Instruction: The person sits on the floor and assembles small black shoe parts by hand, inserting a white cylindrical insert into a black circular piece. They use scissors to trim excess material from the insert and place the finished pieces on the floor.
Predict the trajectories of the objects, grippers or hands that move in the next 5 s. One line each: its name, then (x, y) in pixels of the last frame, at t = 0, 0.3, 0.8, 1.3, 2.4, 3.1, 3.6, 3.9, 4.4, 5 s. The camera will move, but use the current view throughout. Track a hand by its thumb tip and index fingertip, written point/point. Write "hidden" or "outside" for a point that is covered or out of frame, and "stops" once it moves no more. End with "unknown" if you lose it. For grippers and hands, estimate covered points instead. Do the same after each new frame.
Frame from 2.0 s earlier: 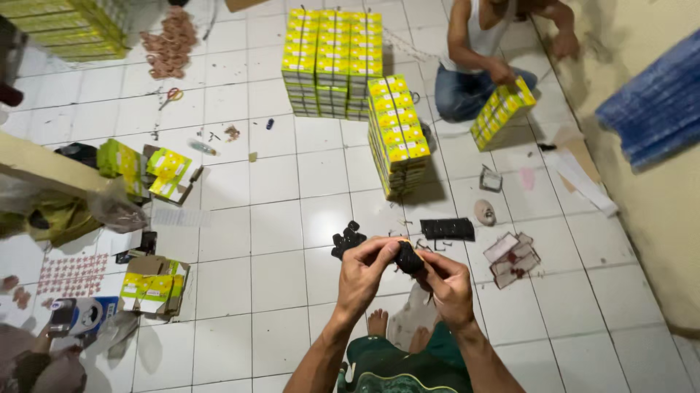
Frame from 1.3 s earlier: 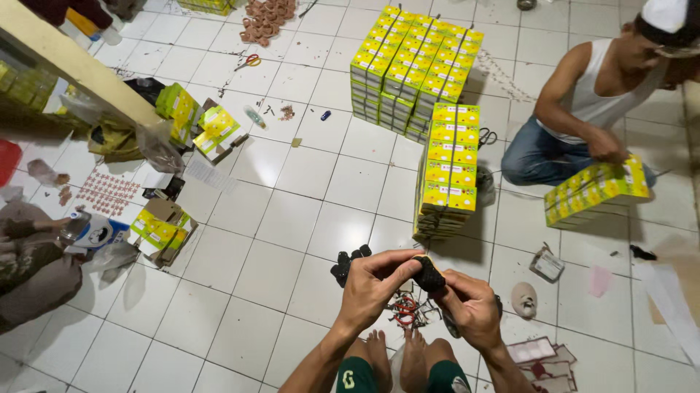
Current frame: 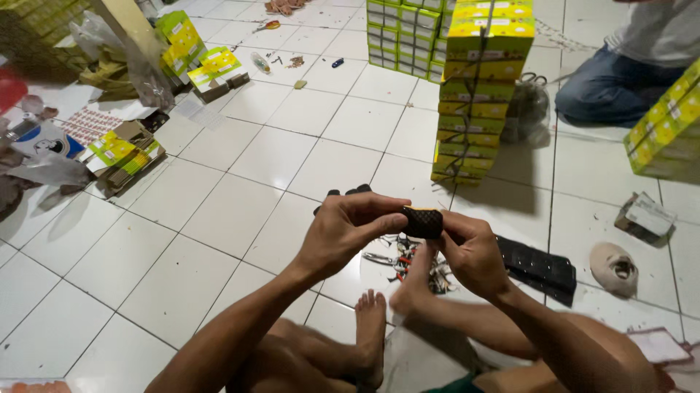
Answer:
black fabric shoe piece with tan backing: (421, 223) (391, 249) (380, 241) (384, 256) (382, 275) (378, 282) (377, 281) (375, 284) (380, 290) (380, 290)
left hand: (400, 221)/(408, 203) (371, 253)/(379, 240) (367, 247)/(374, 225) (371, 248)/(377, 238) (370, 266)/(374, 253) (369, 276)/(369, 258) (365, 273)/(370, 263) (362, 275)/(368, 266) (368, 283)/(373, 274) (369, 286)/(372, 272)
right hand: (430, 229)/(419, 220) (412, 256)/(400, 256) (397, 244)/(385, 245) (399, 259)/(389, 261) (393, 280)/(387, 277) (392, 285)/(386, 279) (388, 284)/(384, 278) (389, 289)/(384, 283) stops

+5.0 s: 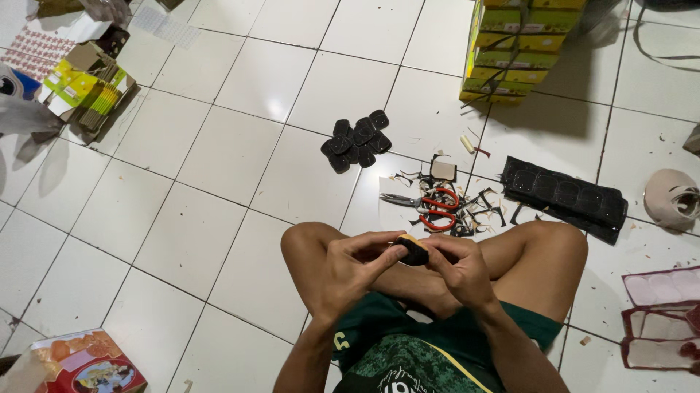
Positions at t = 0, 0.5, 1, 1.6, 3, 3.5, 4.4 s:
left hand: (400, 251)/(402, 232) (401, 250)/(404, 238) (390, 240)/(395, 231) (395, 238)/(399, 229) (404, 245)/(408, 226) (402, 249)/(407, 235) (409, 247)/(405, 234)
right hand: (424, 250)/(413, 243) (422, 248)/(411, 244) (421, 248)/(412, 240) (422, 245)/(413, 241) (428, 249)/(424, 244) (426, 251)/(415, 244) (422, 252)/(428, 239)

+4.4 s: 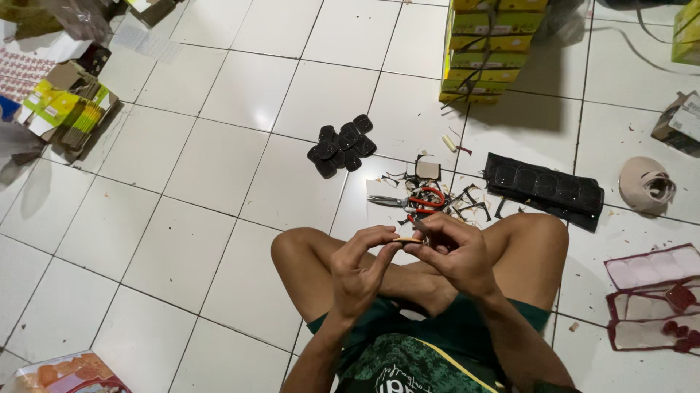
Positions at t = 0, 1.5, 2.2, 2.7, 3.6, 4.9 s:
black fabric shoe piece with tan backing: (407, 241) (396, 235) (404, 239) (398, 229) (410, 232) (379, 202)
left hand: (396, 246)/(392, 233) (383, 229)/(388, 216) (390, 236)/(390, 220) (388, 227)/(386, 215) (402, 220)/(406, 215) (370, 186)/(374, 181)
right hand: (410, 250)/(415, 237) (414, 245)/(406, 229) (414, 246)/(408, 230) (415, 231)/(413, 217) (422, 219)/(419, 217) (372, 237)/(372, 211)

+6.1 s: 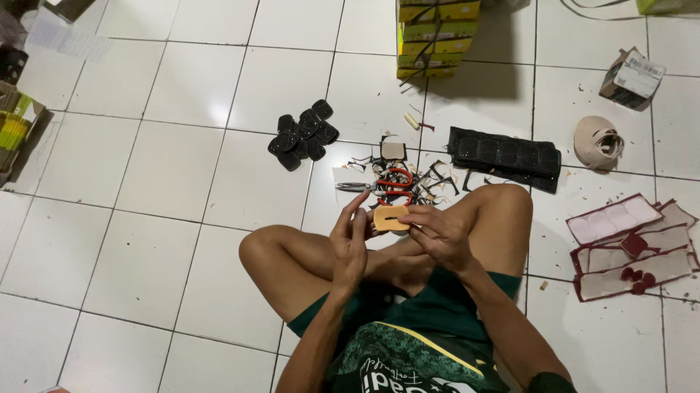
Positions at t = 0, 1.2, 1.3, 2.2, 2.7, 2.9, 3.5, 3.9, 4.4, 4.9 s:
black fabric shoe piece with tan backing: (390, 218) (387, 219) (388, 218) (391, 204) (382, 198) (385, 199) (383, 199) (391, 199) (389, 209) (396, 211)
left hand: (368, 210)/(371, 189) (387, 224)/(368, 209) (389, 223)/(373, 202) (388, 216)/(387, 208) (382, 206)/(376, 202) (383, 208)/(376, 204) (383, 213)/(380, 202) (389, 219)/(390, 208) (382, 216)/(379, 205) (385, 222)/(386, 208)
right hand: (408, 226)/(402, 214) (399, 233)/(400, 211) (398, 230)/(399, 216) (399, 212)/(395, 203) (391, 214)/(390, 204) (392, 214)/(391, 205) (392, 208)/(389, 198) (396, 206)/(401, 196) (388, 219)/(389, 201) (404, 221)/(398, 196)

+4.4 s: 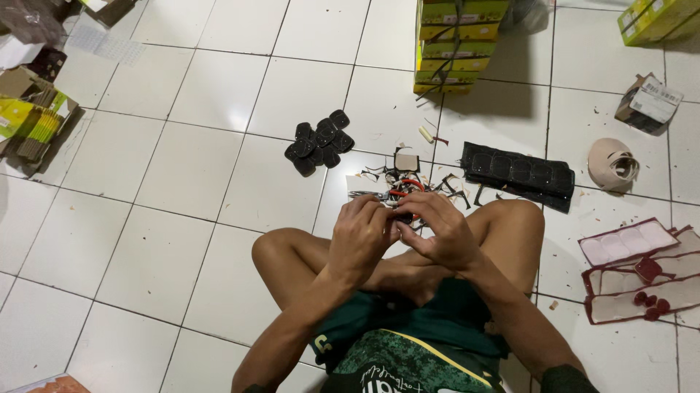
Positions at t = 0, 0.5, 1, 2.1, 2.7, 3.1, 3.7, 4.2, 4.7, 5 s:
black fabric shoe piece with tan backing: (401, 216) (408, 219) (405, 205) (392, 203) (399, 206) (406, 204) (406, 217) (409, 221) (415, 224) (386, 202)
left hand: (394, 223)/(392, 212) (396, 229)/(398, 215) (401, 219)/(394, 206) (391, 214)/(386, 208) (396, 221)/(393, 212) (403, 225)/(403, 210) (403, 227)/(397, 212) (412, 237)/(409, 205) (419, 234)/(414, 217) (395, 202)/(391, 192)
right hand: (400, 226)/(401, 208) (415, 229)/(410, 205) (408, 212)/(416, 198) (399, 220)/(402, 208) (405, 214)/(400, 203) (409, 212)/(406, 204) (409, 234)/(410, 200) (419, 228)/(423, 213) (416, 232)/(420, 216) (417, 153)/(420, 142)

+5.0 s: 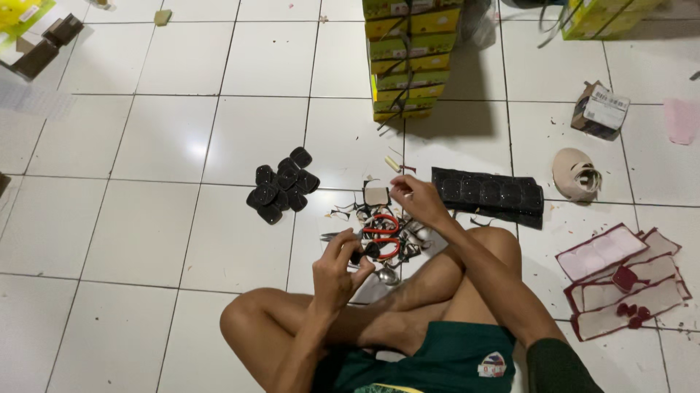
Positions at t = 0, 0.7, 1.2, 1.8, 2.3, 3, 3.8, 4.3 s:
black fabric shoe piece with tan backing: (357, 255) (352, 214) (376, 235) (418, 283) (382, 257) (396, 263) (356, 238) (378, 250)
small white cylinder: (392, 164) (385, 162) (430, 199) (434, 260) (443, 230) (408, 236) (412, 270) (405, 263)
left hand: (366, 253)/(361, 245) (348, 221)/(343, 213) (377, 241)/(376, 234) (418, 291)/(416, 275) (384, 265)/(380, 254) (391, 274)/(386, 261) (346, 234)/(361, 231) (373, 267)/(365, 254)
right hand: (383, 192)/(385, 179) (384, 155)/(374, 138) (430, 199)/(415, 180) (441, 249)/(414, 250) (434, 229)/(441, 221) (395, 245)/(394, 228) (387, 271)/(387, 262) (388, 263)/(383, 257)

